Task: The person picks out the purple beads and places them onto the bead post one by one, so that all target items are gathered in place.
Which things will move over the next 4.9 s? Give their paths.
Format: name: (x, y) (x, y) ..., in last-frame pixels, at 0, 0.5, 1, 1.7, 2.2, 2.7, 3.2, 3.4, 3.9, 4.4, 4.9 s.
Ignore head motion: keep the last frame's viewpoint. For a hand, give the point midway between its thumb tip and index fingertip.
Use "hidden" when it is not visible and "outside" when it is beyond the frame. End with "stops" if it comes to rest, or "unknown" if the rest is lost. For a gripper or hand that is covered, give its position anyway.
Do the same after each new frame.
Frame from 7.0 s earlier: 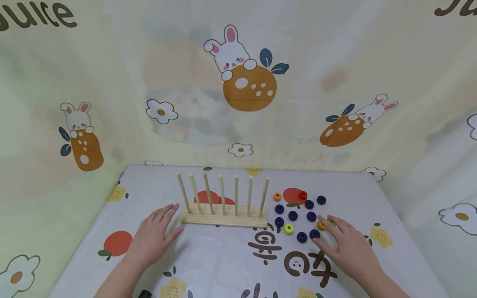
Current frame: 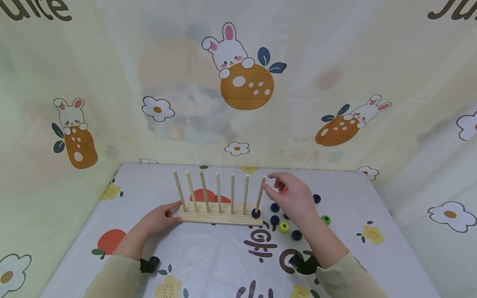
purple wooden bead: (297, 235) (297, 235) (297, 235) (297, 235) (296, 235) (296, 235) (296, 233) (296, 231) (295, 225) (292, 217) (286, 209)
right hand: (273, 182) (278, 192) (290, 208) (304, 229) (303, 233) (300, 234) (300, 233) (301, 230) (301, 224) (297, 217) (292, 209)

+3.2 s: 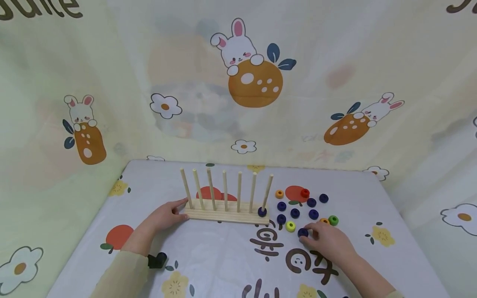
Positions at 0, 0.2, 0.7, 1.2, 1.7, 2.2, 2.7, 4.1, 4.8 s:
purple wooden bead: (303, 233) (303, 231) (302, 224) (299, 216) (293, 209) (290, 199) (284, 186) (271, 174) (263, 208)
right hand: (307, 233) (308, 230) (308, 224) (304, 216) (299, 209) (296, 201) (290, 187) (276, 174) (278, 175)

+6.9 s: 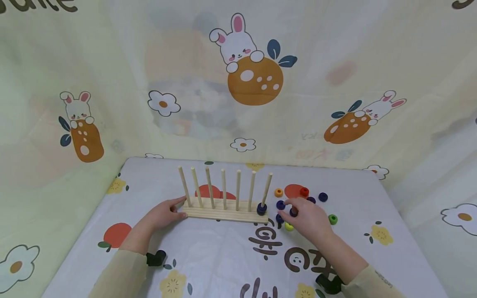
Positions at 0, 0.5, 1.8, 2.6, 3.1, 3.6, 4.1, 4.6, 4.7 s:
purple wooden bead: (279, 219) (279, 219) (280, 217) (282, 214) (283, 208) (283, 200) (282, 192) (282, 181) (282, 178)
right hand: (288, 207) (289, 214) (287, 217) (288, 213) (290, 207) (290, 202) (289, 195) (289, 183) (289, 181)

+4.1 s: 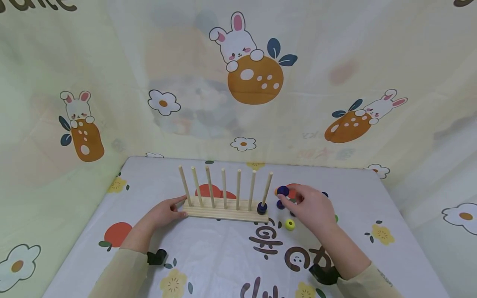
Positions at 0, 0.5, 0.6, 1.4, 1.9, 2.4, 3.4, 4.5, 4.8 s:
purple wooden bead: (282, 191) (282, 180) (282, 178) (274, 173) (271, 172) (263, 202) stops
right hand: (290, 194) (289, 182) (289, 180) (281, 175) (277, 173) (276, 173) (282, 181) (293, 191) (292, 194)

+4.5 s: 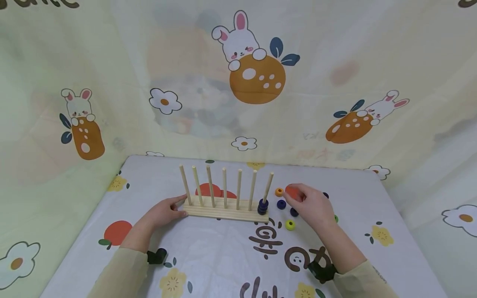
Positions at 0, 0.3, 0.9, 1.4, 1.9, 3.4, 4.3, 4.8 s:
purple wooden bead: (281, 204) (281, 204) (281, 204) (281, 204) (281, 203) (282, 199) (284, 188) (284, 183)
right hand: (294, 191) (293, 194) (290, 197) (288, 201) (287, 202) (289, 199) (290, 189) (292, 184)

